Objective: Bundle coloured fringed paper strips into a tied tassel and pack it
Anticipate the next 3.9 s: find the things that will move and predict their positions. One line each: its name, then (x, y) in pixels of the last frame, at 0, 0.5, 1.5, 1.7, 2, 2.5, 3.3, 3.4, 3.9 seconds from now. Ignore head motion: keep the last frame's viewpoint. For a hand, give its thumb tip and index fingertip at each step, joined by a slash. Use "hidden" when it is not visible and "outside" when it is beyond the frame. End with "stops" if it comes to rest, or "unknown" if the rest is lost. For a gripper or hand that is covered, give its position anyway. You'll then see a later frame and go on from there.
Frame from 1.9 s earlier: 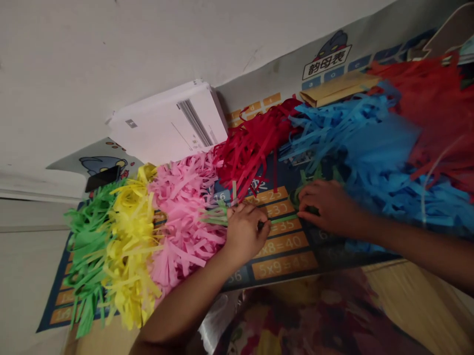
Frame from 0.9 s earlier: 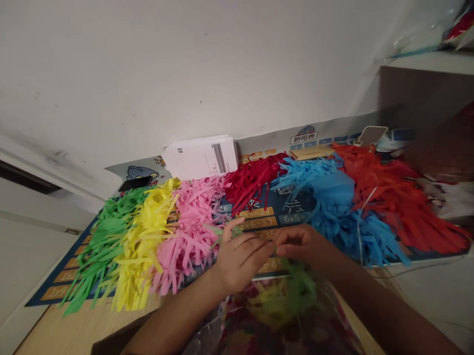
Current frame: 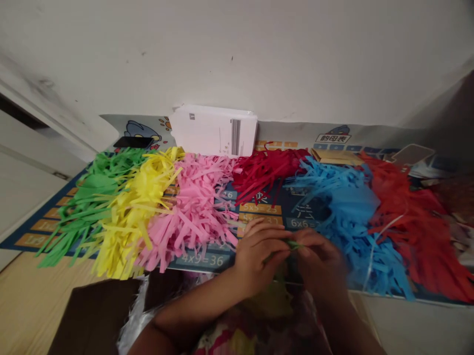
green paper tassel: (280, 274) (275, 257) (271, 274) (273, 275) (272, 275) (271, 258) (276, 255) (273, 245) (279, 227)
white ribbon string: (373, 243) (373, 243) (373, 243) (373, 243) (373, 243) (373, 243) (373, 243) (373, 243) (378, 226)
left hand: (291, 251)/(292, 251) (277, 236)/(276, 242) (290, 243)/(293, 242) (290, 245)/(293, 244) (293, 249)/(294, 250) (298, 259)/(296, 250) (300, 257)/(305, 257) (299, 257)/(301, 257) (297, 245)/(301, 248)
right hand: (296, 245)/(299, 247) (301, 218)/(299, 222) (297, 246)/(292, 245) (301, 248)/(296, 248) (301, 252)/(294, 251) (297, 252)/(293, 252) (306, 256)/(301, 258) (306, 259)/(301, 262) (405, 193)/(406, 198)

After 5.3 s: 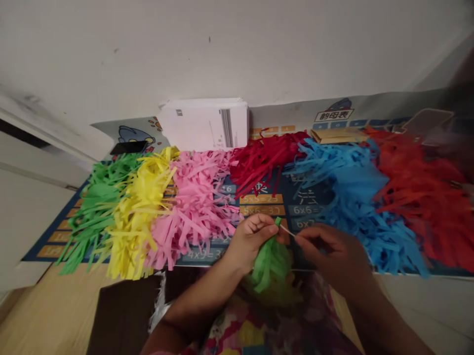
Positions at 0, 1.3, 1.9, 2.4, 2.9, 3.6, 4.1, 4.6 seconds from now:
green paper tassel: (271, 261) outside outside outside outside outside (208, 334) (212, 308)
multicoloured paper tassel bundle: (280, 292) (280, 292) (280, 292) (280, 292) (280, 292) (280, 292) (280, 292) (245, 289)
white ribbon string: (287, 231) (298, 330) outside (267, 346) (269, 338) hidden hidden outside
left hand: (282, 228)/(273, 226) outside unknown
right hand: (297, 235)/(296, 245) (297, 342)/(291, 329) unknown

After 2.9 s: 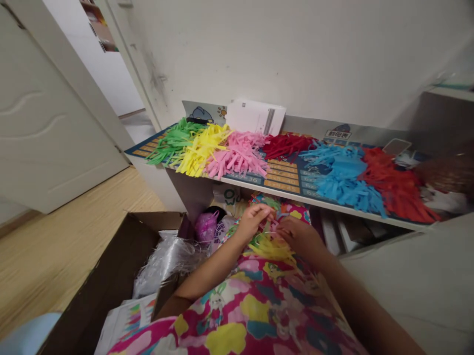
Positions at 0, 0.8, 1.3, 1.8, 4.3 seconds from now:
green paper tassel: (256, 235) (260, 231) (245, 192) (241, 200) (328, 217)
multicoloured paper tassel bundle: (273, 242) (273, 242) (273, 242) (248, 238) (306, 224)
white ribbon string: (273, 231) hidden hidden (290, 242) (312, 193)
left hand: (271, 210)/(272, 214) (301, 210)/(302, 216) (289, 214)/(285, 214) (279, 219)/(278, 219) (275, 204)/(274, 190)

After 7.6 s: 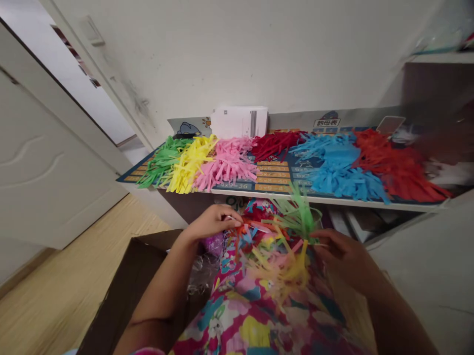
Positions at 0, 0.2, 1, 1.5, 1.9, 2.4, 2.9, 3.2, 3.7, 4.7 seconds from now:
green paper tassel: (301, 215) (310, 220) (313, 223) (313, 230) (299, 210) hidden hidden hidden hidden hidden
multicoloured paper tassel bundle: (276, 248) (278, 251) (278, 228) (281, 228) (267, 224) (274, 264) (280, 261) (280, 261) (291, 270) (281, 251)
white ribbon string: (248, 225) (255, 220) (288, 195) (287, 199) (288, 216) (291, 216) (295, 215) (294, 206) (289, 204) (285, 200)
left hand: (242, 221)/(241, 222) (232, 208)/(235, 205) (242, 184)/(239, 186) (266, 178)/(267, 186) (291, 254)/(292, 258) (307, 239)/(308, 202) (295, 239)/(294, 226) (293, 235)/(282, 229) (304, 231)/(298, 217) (290, 214)/(292, 208)
right hand: (312, 242)/(309, 235) (324, 237)/(315, 231) (317, 198)/(317, 203) (301, 193)/(307, 204) (291, 209)/(295, 218) (296, 221)/(303, 235) (289, 217)/(300, 223) (291, 213)/(294, 207) (280, 207)/(295, 218) (287, 198)/(293, 207)

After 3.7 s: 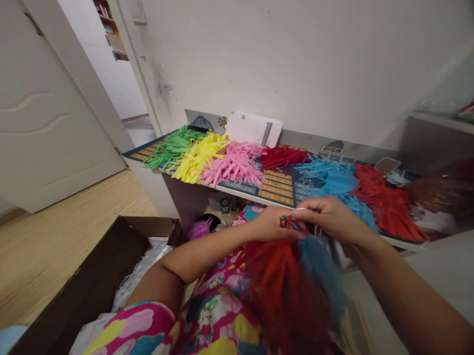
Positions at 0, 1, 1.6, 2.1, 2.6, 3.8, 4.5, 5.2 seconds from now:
multicoloured paper tassel bundle: (287, 274) (279, 255) (212, 224) (169, 194) (251, 224) (268, 242) (253, 240) hidden
white ribbon string: (296, 212) (293, 208) (305, 240) (288, 231) hidden (282, 201) (244, 200) (242, 222)
left hand: (306, 240)/(301, 226) (295, 222)/(296, 217) (235, 196)/(217, 206) (227, 189)/(215, 199) (277, 228)/(266, 229) (279, 243)/(277, 216) (262, 230)/(262, 226) unknown
right hand: (291, 212)/(300, 226) (299, 206)/(299, 216) (406, 286)/(393, 297) unknown

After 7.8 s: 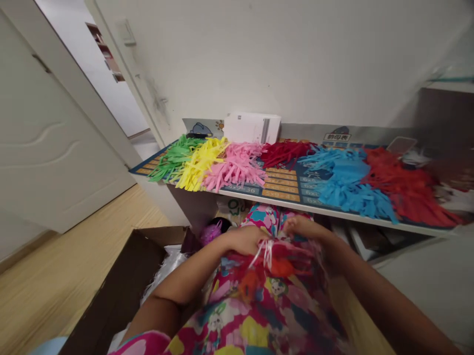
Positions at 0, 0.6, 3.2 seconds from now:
multicoloured paper tassel bundle: (268, 264) (265, 253) hidden
white ribbon string: (265, 250) (265, 239) hidden

